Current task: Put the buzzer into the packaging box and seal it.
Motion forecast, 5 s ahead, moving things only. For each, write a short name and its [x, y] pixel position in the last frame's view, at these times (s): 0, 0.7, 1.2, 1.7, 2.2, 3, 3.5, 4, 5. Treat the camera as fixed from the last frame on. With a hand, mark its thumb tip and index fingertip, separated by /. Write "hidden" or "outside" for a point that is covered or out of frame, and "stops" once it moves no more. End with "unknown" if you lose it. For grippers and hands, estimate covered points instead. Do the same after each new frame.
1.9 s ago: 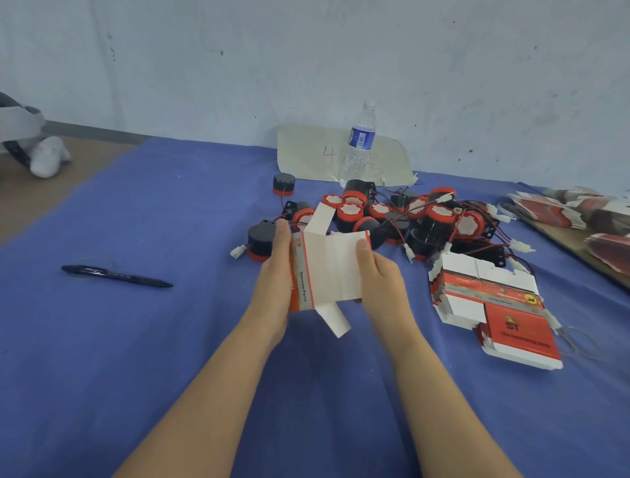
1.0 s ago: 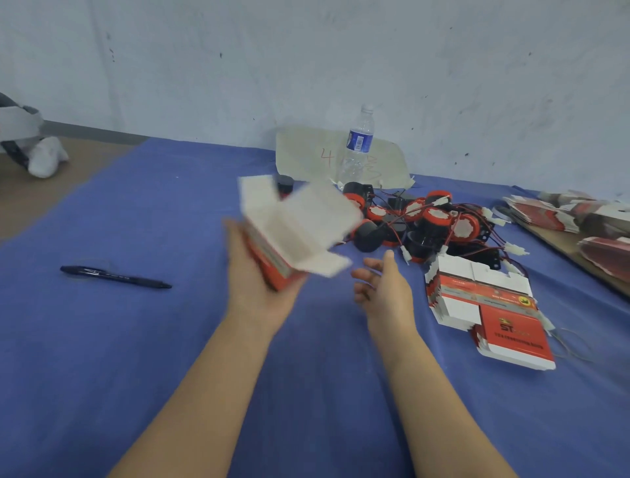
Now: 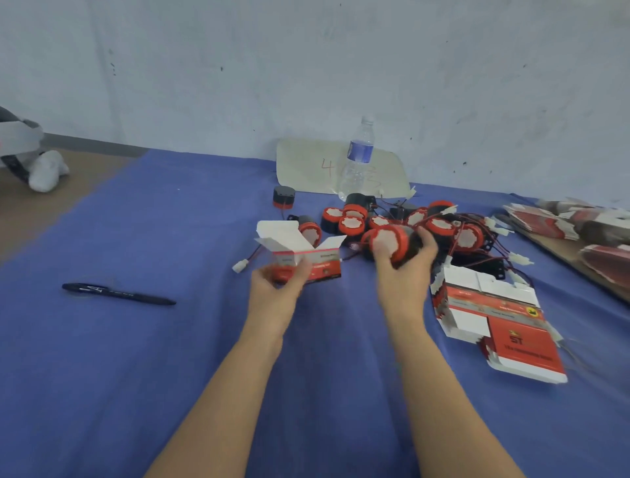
red and white packaging box: [305, 258] [334, 298] [332, 300] [326, 303] [328, 305] [325, 299] [335, 303] stops
red and black wired buzzer: [391, 243] [349, 271] [338, 284] [339, 282] [346, 281] [327, 292] stops
left hand: [309, 255]/[302, 256] [337, 313]/[329, 287] [340, 315]/[330, 285] [338, 313]/[328, 298] [349, 318]/[331, 292] [346, 316]/[337, 291] [333, 286]/[328, 292] [336, 288]/[322, 287] [335, 286]/[324, 285]
right hand: [382, 236]/[414, 224] [342, 259]/[337, 241] [342, 263]/[336, 263] [316, 273]/[336, 257] [325, 267]/[345, 255] [326, 281]/[320, 278] [352, 268]/[338, 264] [354, 259]/[345, 250] [388, 275]/[368, 258]

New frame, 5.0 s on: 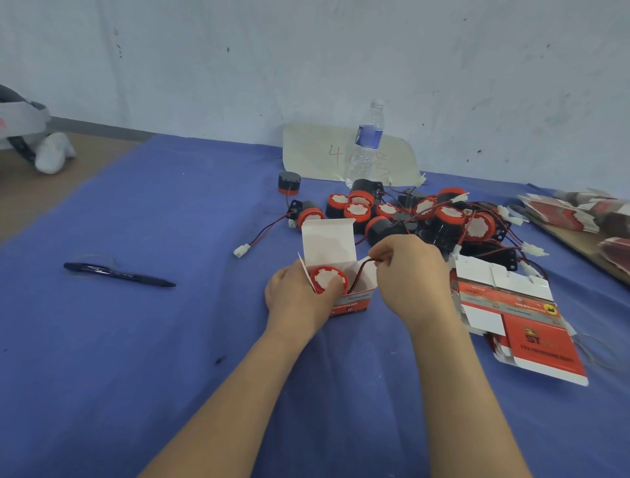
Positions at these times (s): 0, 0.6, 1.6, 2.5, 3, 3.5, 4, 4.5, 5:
left hand: [337, 272]/[325, 271] [337, 272]/[324, 270] [335, 271]/[326, 270] [334, 272]/[323, 270] [335, 272]/[320, 268] [335, 272]/[318, 268] [335, 269]/[318, 268] [335, 270]/[324, 278] [321, 270]/[316, 276]
right hand: [392, 262]/[371, 244] [380, 259]/[378, 265] [347, 260]/[353, 279] [352, 261]/[356, 270] [372, 260]/[362, 231] [372, 257]/[356, 241] [347, 261]/[343, 259] [346, 262]/[341, 257] [338, 269]/[340, 263]

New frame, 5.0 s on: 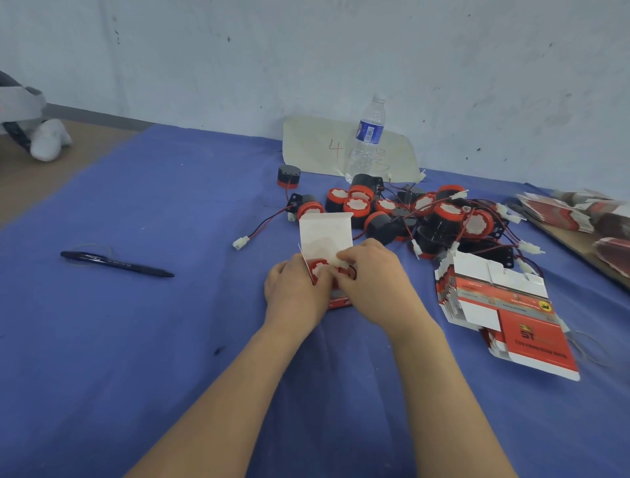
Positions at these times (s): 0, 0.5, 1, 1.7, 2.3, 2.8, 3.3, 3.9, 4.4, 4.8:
red and white packaging box: [331, 283] [334, 284] [335, 284] [341, 281] [332, 281] [331, 293] [335, 281] [333, 280] [328, 274] [562, 224]
red and black wired buzzer: [322, 270] [326, 273] [327, 275] [340, 275] hidden hidden hidden hidden hidden hidden
left hand: [320, 263]/[315, 269] [322, 265]/[316, 265] [323, 266]/[315, 269] [333, 251]/[341, 248] [314, 262]/[298, 230] [294, 258]/[319, 270] [329, 263]/[333, 251] [321, 268]/[330, 255] [308, 268]/[294, 250] [541, 208]/[519, 185]
right hand: [338, 262]/[339, 256] [362, 262]/[352, 259] [355, 266]/[345, 264] [365, 270]/[356, 241] [344, 267]/[349, 249] [334, 299]/[319, 263] [343, 265]/[334, 253] [337, 270]/[327, 254] [338, 269]/[333, 266] [596, 229]/[594, 214]

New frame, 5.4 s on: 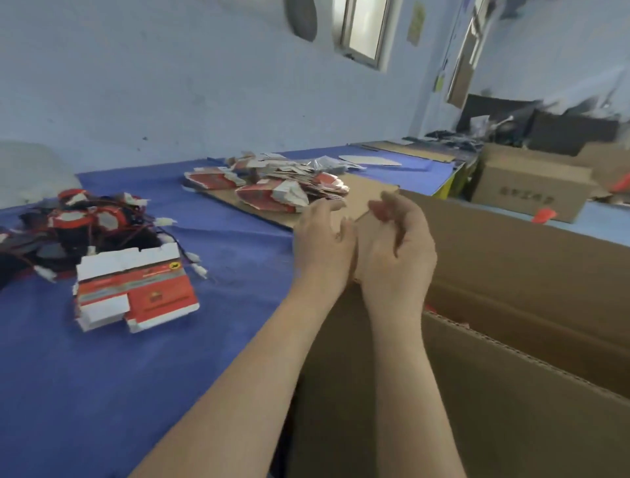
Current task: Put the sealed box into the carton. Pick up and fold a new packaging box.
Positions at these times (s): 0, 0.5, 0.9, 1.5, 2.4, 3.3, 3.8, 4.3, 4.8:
red and white packaging box: [135, 286] [127, 284] [66, 248] outside outside outside outside outside outside
left hand: [342, 218]/[339, 203] [107, 302]/[102, 279] [28, 260]/[6, 243] outside outside outside outside outside outside
right hand: [388, 222]/[380, 191] [171, 295]/[162, 300] [117, 272]/[142, 220] outside outside outside outside outside outside

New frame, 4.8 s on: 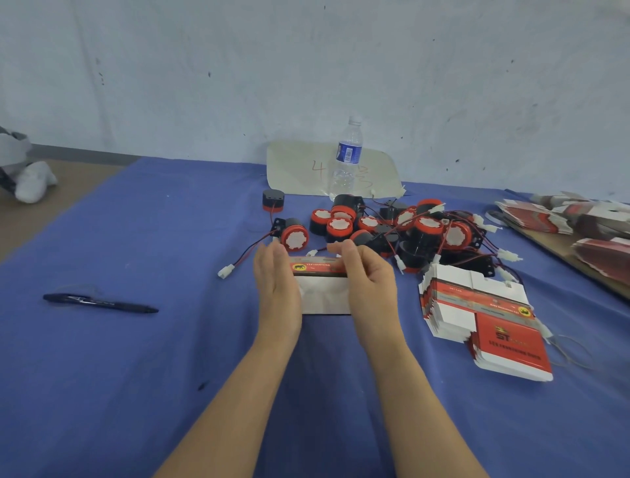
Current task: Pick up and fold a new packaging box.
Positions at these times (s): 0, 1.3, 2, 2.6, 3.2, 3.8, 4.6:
red and white packaging box: [322, 284] [310, 283] [325, 300] [323, 306] [326, 312] [309, 276] [327, 275]
left hand: [275, 244]/[286, 232] [301, 274]/[292, 243] [301, 277]/[316, 267] [312, 256]/[310, 256] [307, 256]/[313, 264] [254, 239]/[299, 243] [296, 263]/[306, 242]
right hand: [342, 242]/[326, 251] [321, 276]/[314, 299] [350, 241]/[339, 264] [316, 271]/[314, 264] [328, 263]/[335, 278] [355, 247]/[340, 273] [355, 267]/[345, 257]

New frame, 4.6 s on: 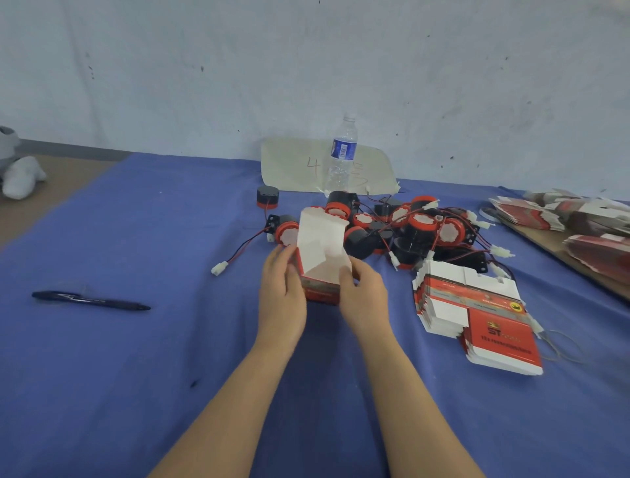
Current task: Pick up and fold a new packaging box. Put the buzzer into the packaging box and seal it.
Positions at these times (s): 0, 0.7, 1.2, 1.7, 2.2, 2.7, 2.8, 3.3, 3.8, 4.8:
red and white packaging box: [321, 271] [303, 290] [221, 258] [223, 254] [257, 259] [306, 288] [306, 293] [304, 293] [309, 287] [335, 290]
red and black wired buzzer: [286, 233] [286, 233] [286, 233] [280, 223] [335, 199] [304, 247] [296, 257] [316, 262] [306, 279] [325, 286]
left hand: [290, 259]/[299, 238] [252, 276]/[248, 258] [189, 259]/[173, 251] [193, 259]/[165, 255] [226, 257]/[215, 244] [274, 268]/[284, 257] [272, 269]/[286, 256] [275, 269]/[288, 260] [300, 269]/[282, 265] [320, 279]/[271, 234]
right hand: [349, 263]/[339, 253] [348, 278]/[332, 274] [303, 245]/[304, 225] [277, 248]/[282, 212] [338, 197]/[361, 173] [292, 265]/[312, 236] [289, 275]/[310, 246] [301, 272]/[329, 242] [313, 269]/[308, 275] [369, 237]/[406, 215]

